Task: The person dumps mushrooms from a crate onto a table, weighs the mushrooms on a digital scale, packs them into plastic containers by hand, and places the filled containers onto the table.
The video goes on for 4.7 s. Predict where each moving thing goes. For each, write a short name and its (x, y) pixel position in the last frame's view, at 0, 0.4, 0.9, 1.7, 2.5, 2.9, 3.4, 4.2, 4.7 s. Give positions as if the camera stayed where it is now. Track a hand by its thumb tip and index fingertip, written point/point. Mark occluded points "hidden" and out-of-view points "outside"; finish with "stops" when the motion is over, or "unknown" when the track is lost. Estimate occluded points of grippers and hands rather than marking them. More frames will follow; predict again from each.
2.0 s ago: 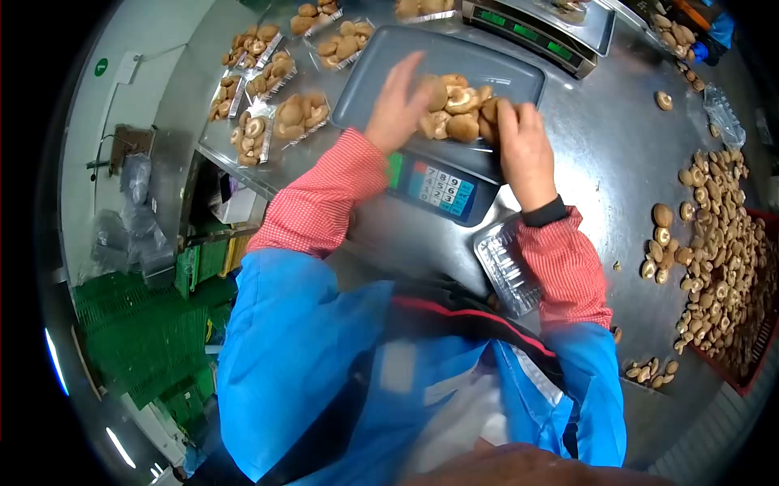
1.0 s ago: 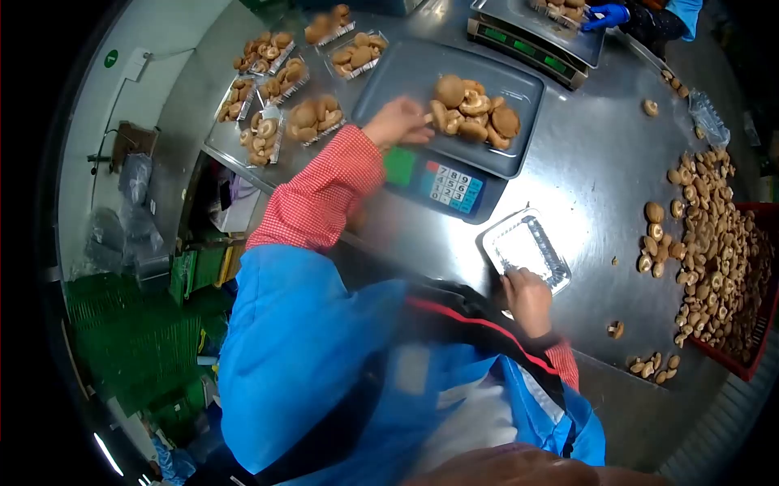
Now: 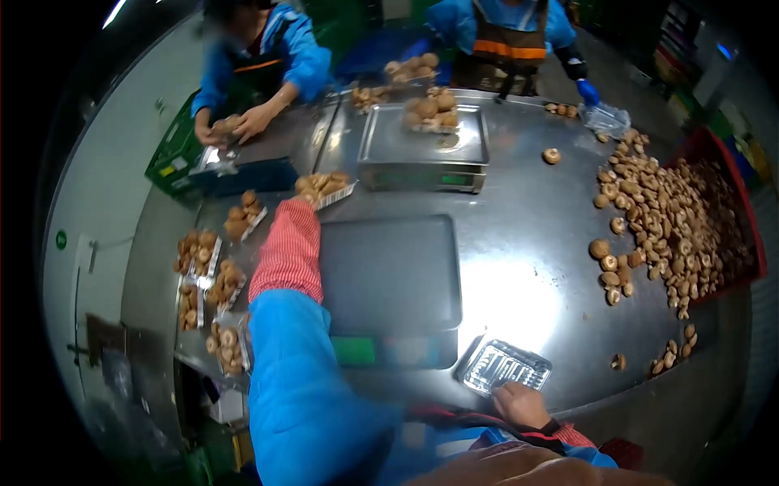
clear plastic mushroom container: (324, 190) (332, 189) (340, 189) stops
red plastic crate: (718, 213) (718, 213) (718, 213) (718, 213) (718, 213) (718, 213) (725, 236) (741, 263) (701, 259)
handful of mushrooms: (673, 352) (673, 352) (673, 352) (658, 356) (678, 303) hidden hidden hidden hidden
left hand: (317, 197)/(303, 199) (318, 180)/(305, 180) (555, 356)/(560, 338) (625, 370)/(636, 361) (628, 320)/(632, 304) (718, 299)/(725, 273) (733, 291)/(729, 284) (740, 296)/(728, 308) (685, 281)/(688, 287)
right hand: (498, 399)/(499, 394) (494, 408)/(499, 401) (620, 381)/(635, 370) (668, 344)/(672, 339) (680, 309)/(686, 304) (706, 310)/(704, 304) (737, 285)/(733, 279) (755, 323)/(752, 311) (778, 275)/(778, 274)

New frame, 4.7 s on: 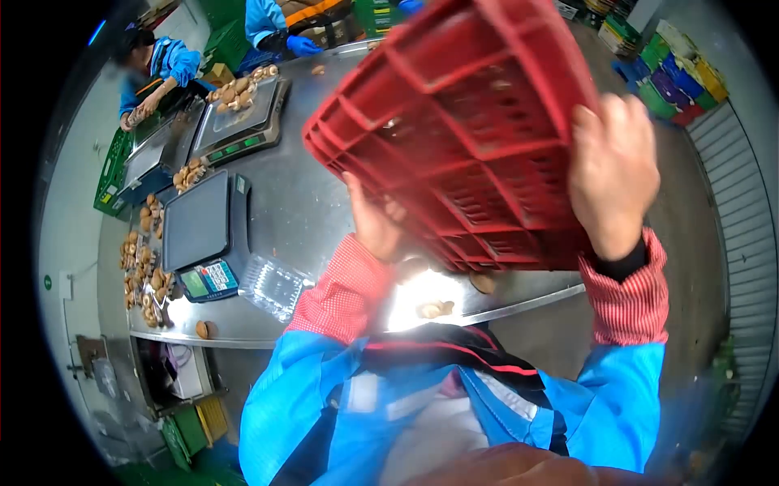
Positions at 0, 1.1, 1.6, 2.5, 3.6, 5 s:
red plastic crate: (463, 140) (450, 111) (393, 112) (477, 145) (535, 169) (596, 428)
left hand: (343, 170)/(383, 176) (343, 155)/(355, 160) (335, 169)/(347, 173) (371, 169)/(377, 174) (449, 162)/(449, 166) (615, 465)/(624, 459)
right hand: (586, 109)/(601, 111) (601, 70)/(585, 70) (576, 15)/(560, 13) (691, 170)/(681, 161) (681, 281)/(677, 270) (446, 463)/(440, 458)

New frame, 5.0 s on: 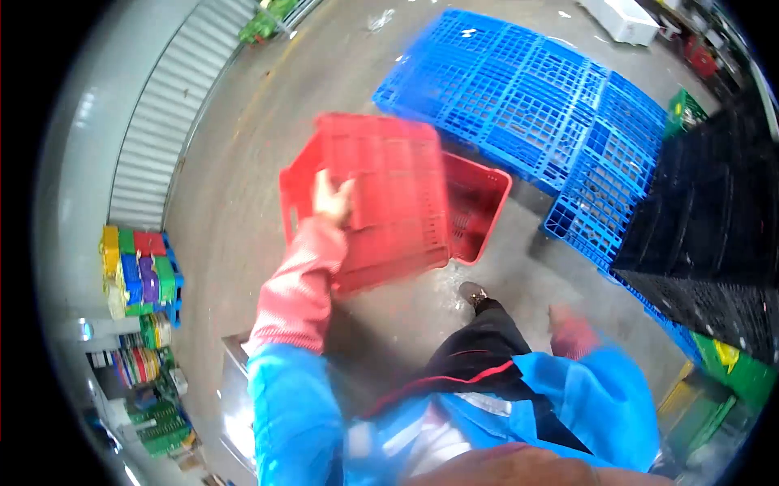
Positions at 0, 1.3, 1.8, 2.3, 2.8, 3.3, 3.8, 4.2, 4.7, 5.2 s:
red plastic crate: (369, 200) (414, 175) outside stops
left hand: (353, 179)/(337, 169) (511, 209)/(496, 188) (416, 325)/(408, 317) (479, 476)/(474, 475) outside outside outside outside outside outside
right hand: (547, 303)/(547, 309) (535, 307)/(532, 313) (516, 276)/(520, 269) (431, 419)/(437, 411) outside outside outside outside outside outside

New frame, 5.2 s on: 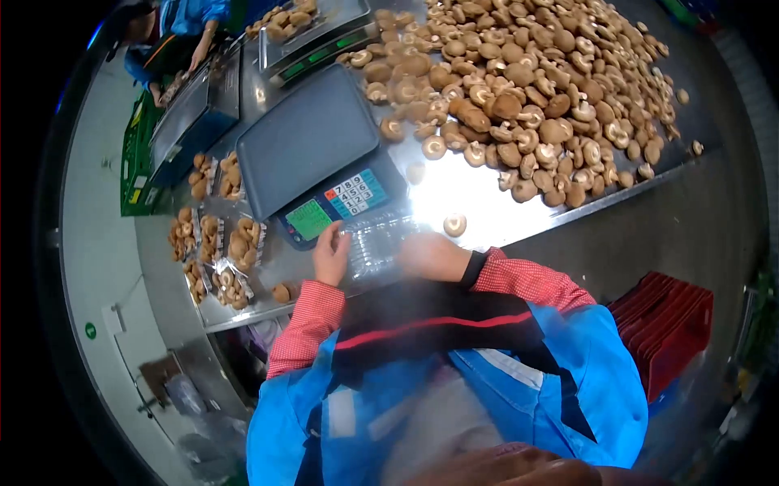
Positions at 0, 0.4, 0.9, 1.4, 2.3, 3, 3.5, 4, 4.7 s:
stack of clear plastic containers: (383, 247) (399, 243) (393, 245) (402, 248) (402, 248) (402, 248) (402, 248) (402, 248) (396, 238)
clear plastic mushroom container: hidden hidden (369, 246) (466, 281) (528, 194) (518, 174) (512, 171) (372, 110) (300, 122)
brown mushroom: hidden hidden hidden hidden hidden hidden hidden (384, 74) (312, 91)
left hand: (346, 238)/(339, 224) (354, 239)/(343, 223) (323, 234)/(330, 222) (460, 215)/(476, 207) (521, 176)/(543, 163) (520, 191)/(522, 135) (463, 160)/(457, 127) (324, 117)/(329, 108) (254, 163)/(258, 157)
right hand: (409, 270)/(410, 263) (403, 277)/(407, 273) (396, 268)/(398, 269) (496, 253)/(505, 218) (544, 178)/(564, 177) (538, 173)/(547, 159) (539, 178)/(548, 164) (465, 151)/(471, 137) (392, 272)/(397, 259)

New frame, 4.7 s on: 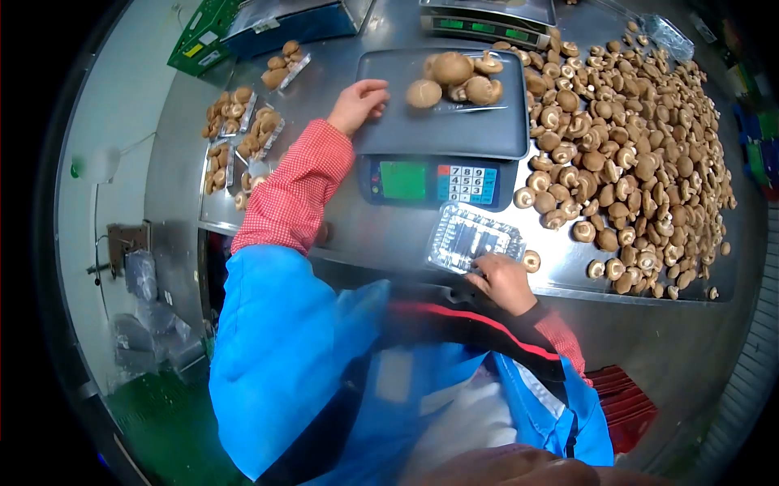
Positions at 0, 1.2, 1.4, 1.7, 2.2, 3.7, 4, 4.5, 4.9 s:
stack of clear plastic containers: (475, 242) (478, 243) (478, 243) (472, 245) (470, 244) (486, 254) (520, 276) stops
clear plastic mushroom container: (456, 83) (451, 100) (449, 101) (449, 101) (447, 90) (340, 57) stops
clear plastic mushroom container: hidden hidden hidden hidden hidden (522, 224) (533, 307) (572, 260) (580, 232)
brown mushroom: (488, 64) (491, 90) (564, 124) hidden hidden hidden hidden hidden hidden
left hand: (383, 89)/(386, 85) (402, 105)/(401, 99) (389, 105)/(388, 98) (378, 104)/(379, 97) (398, 101)/(397, 94) (499, 202)/(517, 178) (562, 245)/(581, 238) (548, 219)/(588, 176) (568, 241)/(591, 192)
right hand: (471, 277)/(481, 267) (496, 98)/(501, 87) (569, 137)/(576, 126) (483, 259)/(494, 258) (473, 282)/(477, 279) (505, 273)/(529, 248) (568, 300)/(567, 281) (607, 258)/(616, 263) (605, 236)/(619, 231)

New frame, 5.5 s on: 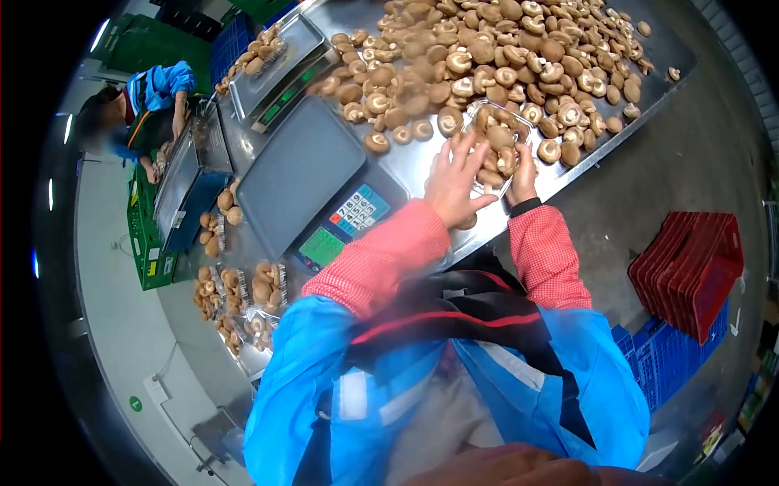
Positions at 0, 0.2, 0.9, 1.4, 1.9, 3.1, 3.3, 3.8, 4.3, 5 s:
stack of clear plastic containers: (413, 250) (413, 250) (379, 260) (385, 253) (385, 253) (381, 256) (401, 247) (399, 248) (392, 257) (403, 250)
clear plastic mushroom container: (494, 148) (488, 150) (303, 164) (298, 168) (292, 171) (244, 184) (199, 183) (170, 183) stops
clear plastic mushroom container: hidden hidden hidden hidden hidden hidden hidden hidden (381, 228) (553, 208)
left hand: (490, 200)/(481, 140) (470, 180)/(441, 133) (267, 166)/(271, 154) (255, 215)/(261, 211) (279, 206)/(279, 204) (252, 212)/(248, 210) (211, 205)/(208, 205) (190, 183)/(196, 181) (369, 196)/(383, 178) (451, 145)/(436, 118)
right hand: (517, 144)/(512, 132) (512, 144)/(508, 130) (402, 228)/(406, 219) (419, 278)/(421, 271) (414, 277)/(419, 273) (383, 256)/(384, 241) (423, 278)/(417, 270) (413, 279)/(407, 272) (426, 252)/(426, 243) (574, 188)/(591, 181)

